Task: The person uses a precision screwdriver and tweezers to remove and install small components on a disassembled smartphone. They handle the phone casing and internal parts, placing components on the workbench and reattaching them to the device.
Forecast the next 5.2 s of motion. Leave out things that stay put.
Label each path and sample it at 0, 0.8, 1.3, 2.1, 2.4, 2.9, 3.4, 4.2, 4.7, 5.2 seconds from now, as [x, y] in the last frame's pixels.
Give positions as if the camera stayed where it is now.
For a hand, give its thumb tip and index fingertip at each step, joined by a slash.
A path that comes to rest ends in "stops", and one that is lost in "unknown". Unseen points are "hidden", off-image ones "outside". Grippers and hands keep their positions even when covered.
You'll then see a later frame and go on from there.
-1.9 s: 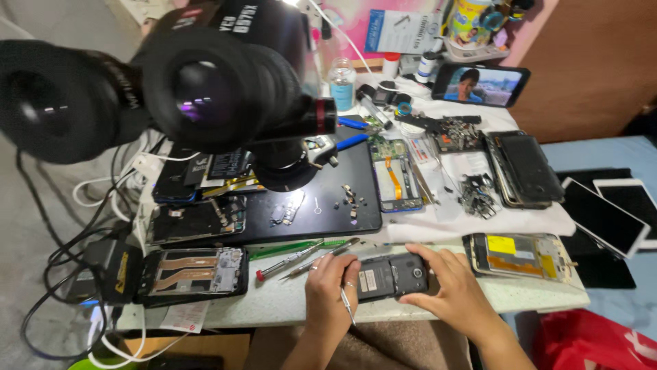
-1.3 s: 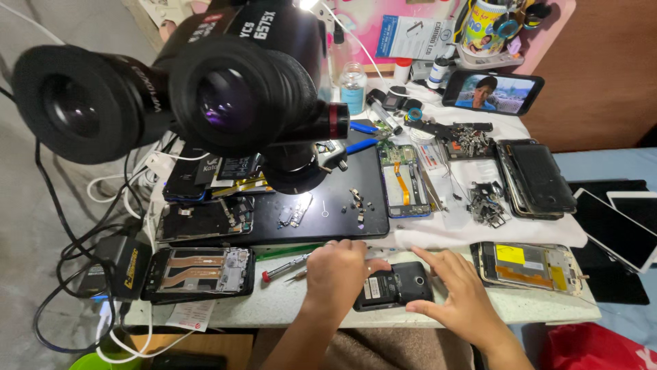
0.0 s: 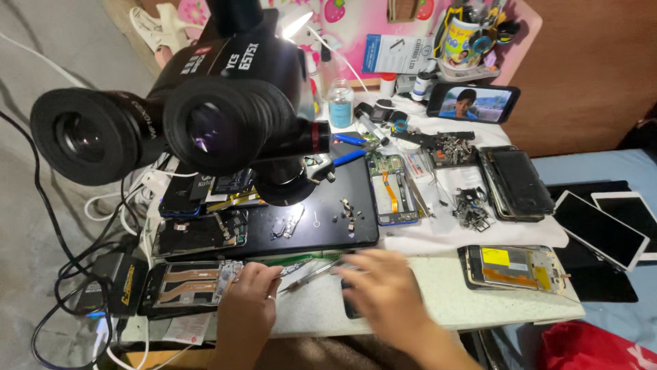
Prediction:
black smartphone with back cover removed: [378, 292] [378, 292] [378, 292] [391, 297] [391, 296] [393, 298] [394, 296] [391, 299] stops
red-capped precision screwdriver: [288, 270] [317, 299] [331, 297] [338, 277] [345, 276] [356, 274] [349, 281] [347, 278] [347, 276] [339, 288]
left hand: [276, 284]/[278, 271] [306, 304]/[288, 279] [336, 300]/[319, 265] [347, 274]/[342, 256] [353, 276]/[358, 261] [362, 276]/[361, 252] [356, 283]/[344, 270] [363, 287]/[364, 285] [365, 296]/[358, 301] [354, 300]/[351, 294]
right hand: [351, 292]/[347, 272] [346, 312]/[346, 288] [381, 325]/[387, 291] [394, 321]/[398, 294] [393, 321]/[397, 294] [392, 323]/[399, 295] [392, 323]/[398, 282] [393, 323]/[397, 285] [394, 322]/[393, 297] [398, 321]/[409, 282]

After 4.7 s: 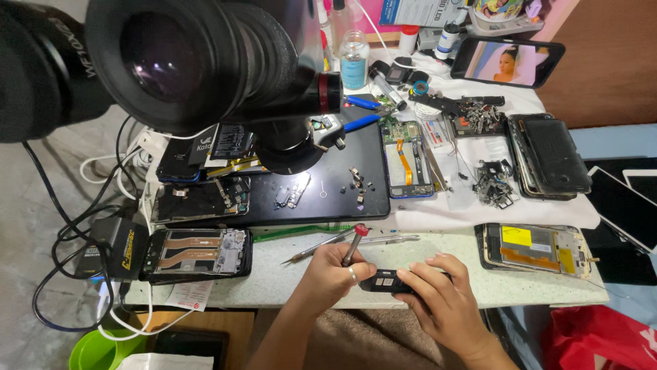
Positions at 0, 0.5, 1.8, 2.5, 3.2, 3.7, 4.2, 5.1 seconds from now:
red-capped precision screwdriver: [352, 248] [343, 260] [353, 252] [382, 268] [402, 261] hidden hidden hidden
left hand: [371, 269]/[363, 273] [358, 272]/[356, 267] [366, 261]/[365, 247] [392, 267]/[385, 255] [402, 259]/[399, 246] [395, 258]/[399, 236] [396, 257]/[398, 235] [401, 258]/[400, 236]
right hand: [400, 297]/[401, 272] [403, 296]/[419, 257] [405, 293]/[412, 249] [405, 293]/[412, 249] [405, 296]/[409, 252] [393, 306]/[402, 259] stops

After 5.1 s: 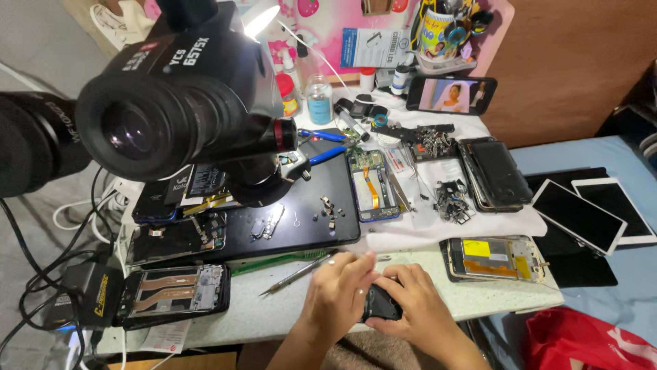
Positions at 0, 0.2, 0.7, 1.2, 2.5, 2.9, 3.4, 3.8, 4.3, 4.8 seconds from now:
red-capped precision screwdriver: hidden hidden [363, 261] [360, 261] [347, 261] [355, 264] [372, 278] [401, 279] hidden hidden
left hand: [373, 272]/[369, 251] [369, 272]/[370, 251] [365, 267]/[365, 244] [363, 267]/[358, 246] [350, 258]/[331, 240] [359, 261]/[339, 240] [371, 275]/[361, 257] [398, 282]/[397, 267] [401, 275]/[407, 257] [413, 281]/[436, 255]
right hand: [369, 324]/[376, 279] [371, 323]/[372, 277] [370, 323]/[374, 277] [371, 323]/[373, 275] [391, 286]/[395, 285] [397, 282]/[389, 269] [389, 331]/[400, 275] [394, 326]/[408, 277] [395, 327]/[408, 274] [402, 324]/[409, 276]

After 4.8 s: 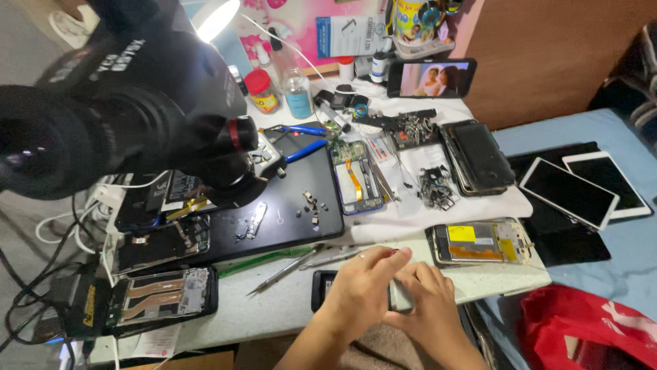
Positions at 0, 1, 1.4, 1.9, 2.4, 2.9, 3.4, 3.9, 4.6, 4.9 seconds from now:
black smartphone with back cover removed: [351, 291] [343, 285] stops
red-capped precision screwdriver: hidden hidden hidden hidden hidden hidden [362, 250] [351, 246] [353, 256] [348, 271]
left hand: [389, 275]/[408, 249] [391, 258]/[392, 235] [378, 256]/[387, 233] [380, 260]/[385, 235] [376, 254]/[380, 229] [372, 251]/[373, 228] [369, 253]/[364, 229] [350, 240]/[335, 222] [354, 251]/[338, 234] [350, 264]/[335, 246]
right hand: [387, 318]/[392, 270] [374, 317]/[390, 274] [373, 313]/[381, 264] [364, 317]/[382, 273] [365, 315]/[379, 264] [363, 312]/[375, 258] [363, 312]/[373, 258] [363, 314]/[376, 259] [382, 272]/[387, 271] [386, 290]/[378, 266]

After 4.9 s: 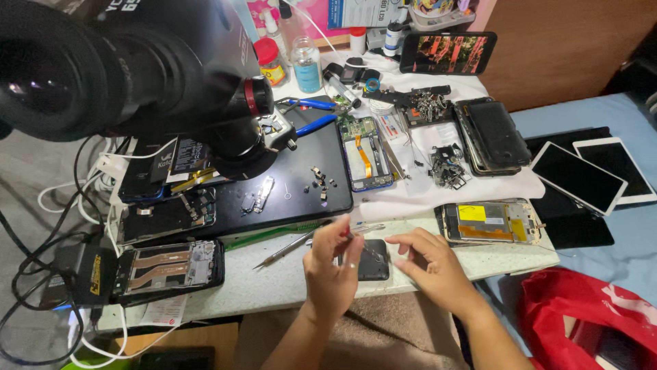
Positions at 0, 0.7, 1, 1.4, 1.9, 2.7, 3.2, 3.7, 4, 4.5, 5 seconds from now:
red-capped precision screwdriver: [360, 245] [386, 258] hidden hidden hidden hidden hidden hidden [389, 257] [362, 257] [364, 254]
left hand: [362, 238]/[348, 219] [386, 266]/[385, 246] [385, 283]/[402, 258] [401, 279]/[405, 260] [402, 276]/[410, 255] [402, 277]/[407, 254] [402, 273]/[406, 248] [397, 274]/[398, 251] [388, 269]/[389, 246] [368, 253]/[351, 233] [365, 248]/[346, 229]
right hand: [396, 264]/[388, 242] [394, 284]/[390, 269] [396, 282]/[388, 263] [398, 274]/[393, 264] [398, 277]/[389, 259] [398, 280]/[391, 264] [395, 280]/[388, 259] [395, 284]/[397, 273] [393, 283]/[392, 269] [390, 284]/[392, 276] [391, 276]/[391, 271]

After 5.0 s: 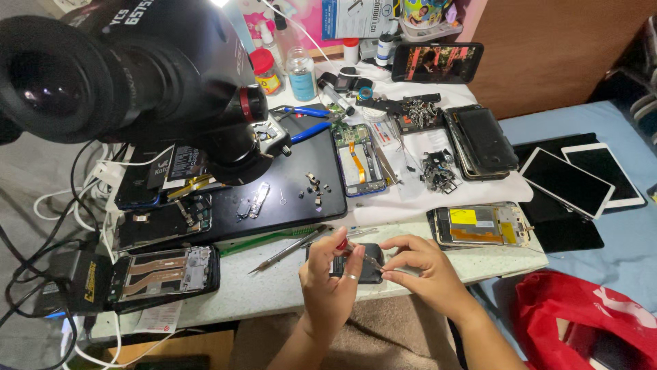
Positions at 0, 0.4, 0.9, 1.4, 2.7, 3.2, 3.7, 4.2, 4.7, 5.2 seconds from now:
red-capped precision screwdriver: [359, 256] [368, 254] [301, 261] [329, 276] hidden [351, 259] [350, 258] [350, 258] [345, 260] [345, 264]
left hand: [361, 249]/[341, 231] [371, 249]/[354, 231] [316, 263]/[302, 246] [328, 282]/[322, 272] [357, 276]/[360, 257] [346, 279]/[352, 251] [355, 275]/[352, 250] [354, 273]/[349, 251] [357, 275]/[346, 251] [355, 272]/[342, 247]
right hand: [386, 278]/[386, 273] [387, 275]/[390, 270] [382, 287]/[380, 241] [384, 285]/[382, 242] [384, 286]/[381, 249] [382, 286]/[380, 253] stops

